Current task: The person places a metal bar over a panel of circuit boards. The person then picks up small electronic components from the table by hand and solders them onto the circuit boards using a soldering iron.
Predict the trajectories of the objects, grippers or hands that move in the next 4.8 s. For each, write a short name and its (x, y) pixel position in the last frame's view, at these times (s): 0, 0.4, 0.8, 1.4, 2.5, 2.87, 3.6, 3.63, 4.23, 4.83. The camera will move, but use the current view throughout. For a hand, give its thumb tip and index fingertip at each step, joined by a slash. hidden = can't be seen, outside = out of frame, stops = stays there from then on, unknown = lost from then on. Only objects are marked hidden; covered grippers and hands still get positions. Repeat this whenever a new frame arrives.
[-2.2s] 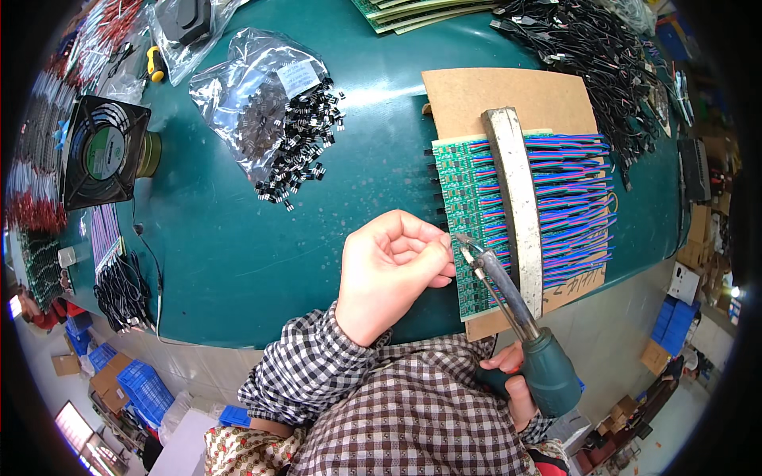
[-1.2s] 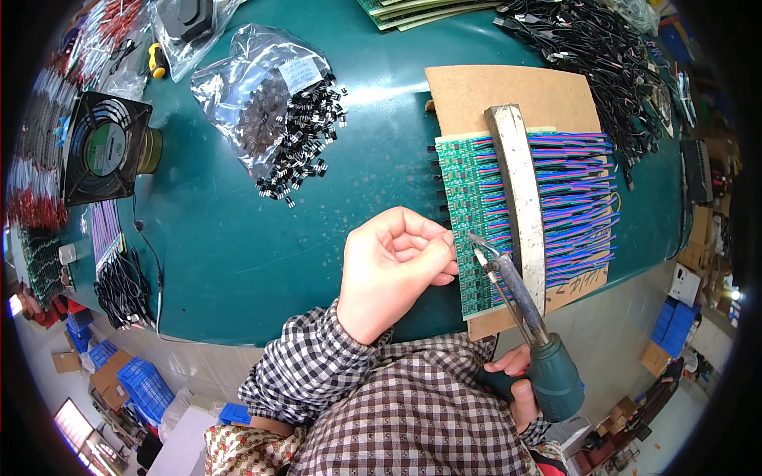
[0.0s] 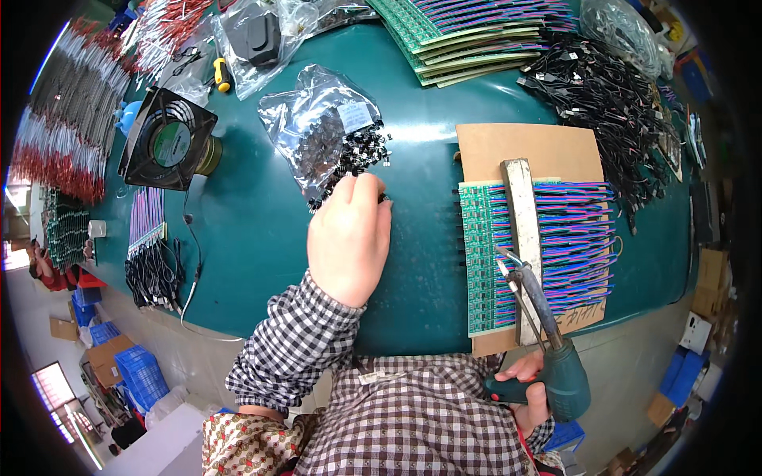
green soldering gun: (558, 352) (558, 355) (575, 345) (573, 335) (571, 356) (554, 371) (535, 376) stops
small black three-pin component: (383, 198) (391, 207) (468, 295) (509, 345) (463, 276) stops
left hand: (381, 204)/(375, 197) (378, 208)/(373, 204) (455, 292)/(470, 280) (489, 346)/(501, 334) (458, 279)/(456, 279) stops
right hand: (533, 389)/(525, 368) (535, 389)/(527, 365) (546, 383)/(536, 347) (513, 367)/(538, 343) (528, 386)/(537, 366) (527, 399)/(529, 367) (500, 407)/(507, 388) (499, 407)/(506, 389) (495, 408)/(503, 394) (501, 409)/(507, 393)

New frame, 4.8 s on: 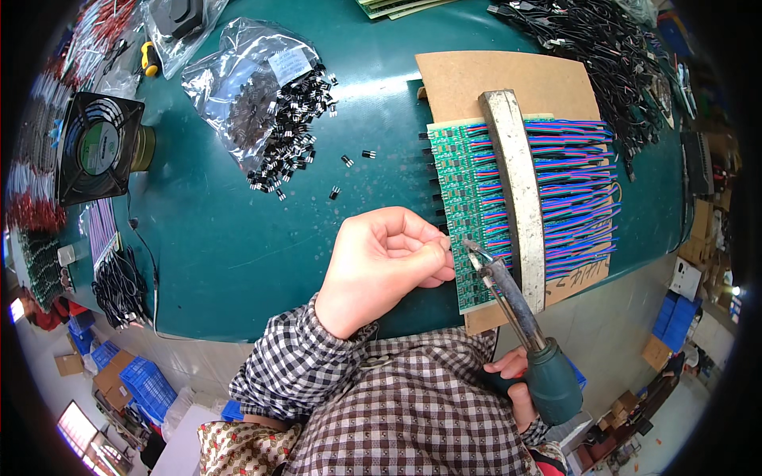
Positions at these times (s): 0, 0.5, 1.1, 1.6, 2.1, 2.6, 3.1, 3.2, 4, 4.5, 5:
green soldering gun: (541, 351) (544, 349) (563, 336) (570, 334) (576, 315) (562, 326) (573, 340) (569, 346) (538, 360) stops
small black three-pin component: (335, 193) (335, 193) (346, 191) (362, 207) (508, 343) (490, 351) (447, 250) stops
left hand: (440, 240)/(440, 243) (437, 242)/(438, 243) (336, 199)/(323, 193) (358, 215)/(348, 210) (481, 357)/(492, 353) (477, 362)/(489, 344) (440, 263)/(439, 254) (440, 255)/(440, 251) (444, 254)/(440, 260) stops
right hand: (505, 386)/(510, 366) (506, 388)/(516, 355) (539, 379)/(525, 356) (547, 377)/(531, 345) (502, 348)/(528, 329) (493, 350)/(517, 339) (529, 383)/(537, 337) (532, 394)/(535, 338) (499, 396)/(506, 376) stops

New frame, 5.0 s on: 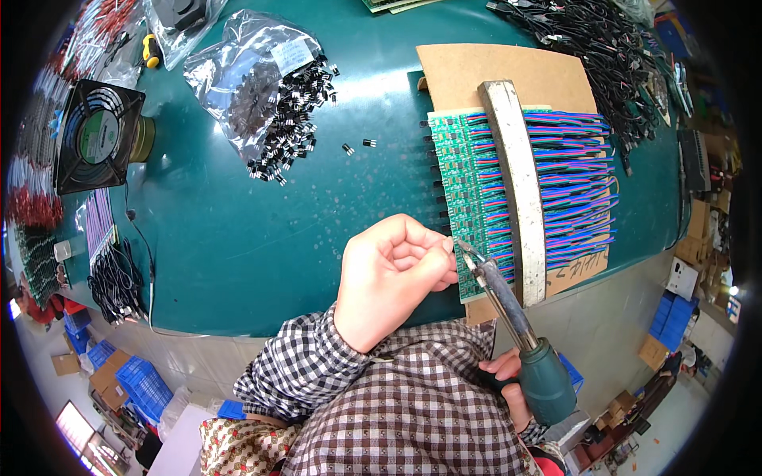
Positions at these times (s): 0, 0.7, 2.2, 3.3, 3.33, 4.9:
green soldering gun: (533, 351) (542, 355) (585, 301) (580, 322) (582, 325) (531, 354)
small black three-pin component: (369, 143) (369, 143) (507, 332) (463, 304) (459, 289) (452, 253)
right hand: (495, 388)/(502, 372) (502, 389)/(508, 371) (536, 354)/(545, 308) (512, 358)/(532, 327) (516, 364)/(535, 328) (495, 388)/(502, 371)

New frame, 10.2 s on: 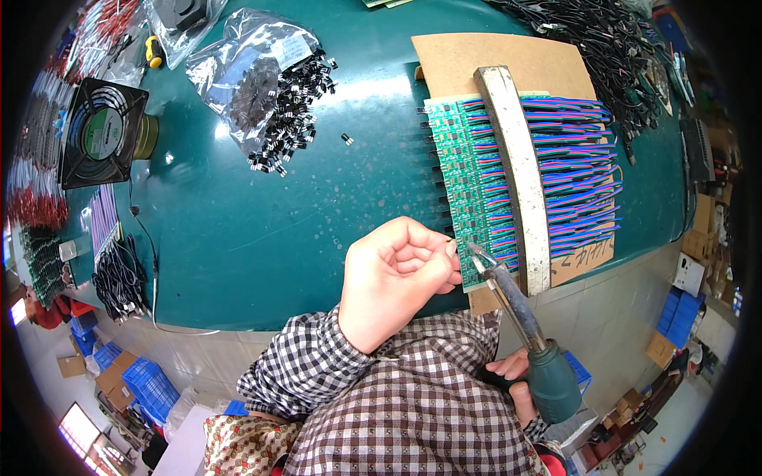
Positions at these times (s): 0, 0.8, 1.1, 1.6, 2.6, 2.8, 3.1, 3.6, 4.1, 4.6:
green soldering gun: (541, 353) (539, 353) (539, 352) (549, 352) (596, 301) (596, 299) (588, 302) (586, 289) (577, 295) (572, 304)
small black three-pin component: (346, 139) (346, 139) (346, 139) (346, 139) (366, 152) (354, 156) (356, 155) (477, 306) (498, 332) (493, 334)
left hand: (448, 249)/(446, 249) (449, 248)/(446, 248) (449, 248)/(446, 248) (448, 247)/(444, 247) (353, 158)/(345, 147) (332, 159)/(324, 149) (347, 159)/(338, 148) (457, 309)/(468, 289) (470, 338)/(488, 330) (474, 343)/(484, 331)
right hand: (504, 386)/(510, 371) (503, 387)/(509, 370) (502, 386)/(509, 370) (513, 386)/(519, 365) (577, 350)/(556, 317) (580, 345)/(562, 306) (571, 353)/(550, 309) (542, 348)/(540, 291) (503, 332)/(531, 310) (498, 339)/(524, 316)

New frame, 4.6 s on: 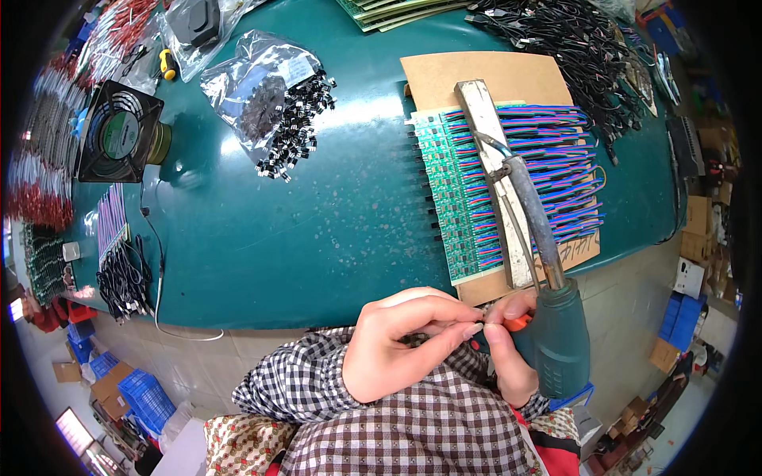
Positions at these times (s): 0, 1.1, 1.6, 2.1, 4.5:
green soldering gun: (557, 293) (536, 353) (531, 349) (530, 351) (537, 353)
small black three-pin component: (482, 324) (447, 250) (447, 249) (448, 249) hidden
left hand: (464, 332)/(473, 319) (439, 255)/(437, 255) stops
right hand: (488, 330)/(511, 305) (503, 386)/(510, 365) (496, 384)/(504, 368) (497, 384)/(503, 370) (506, 385)/(510, 362)

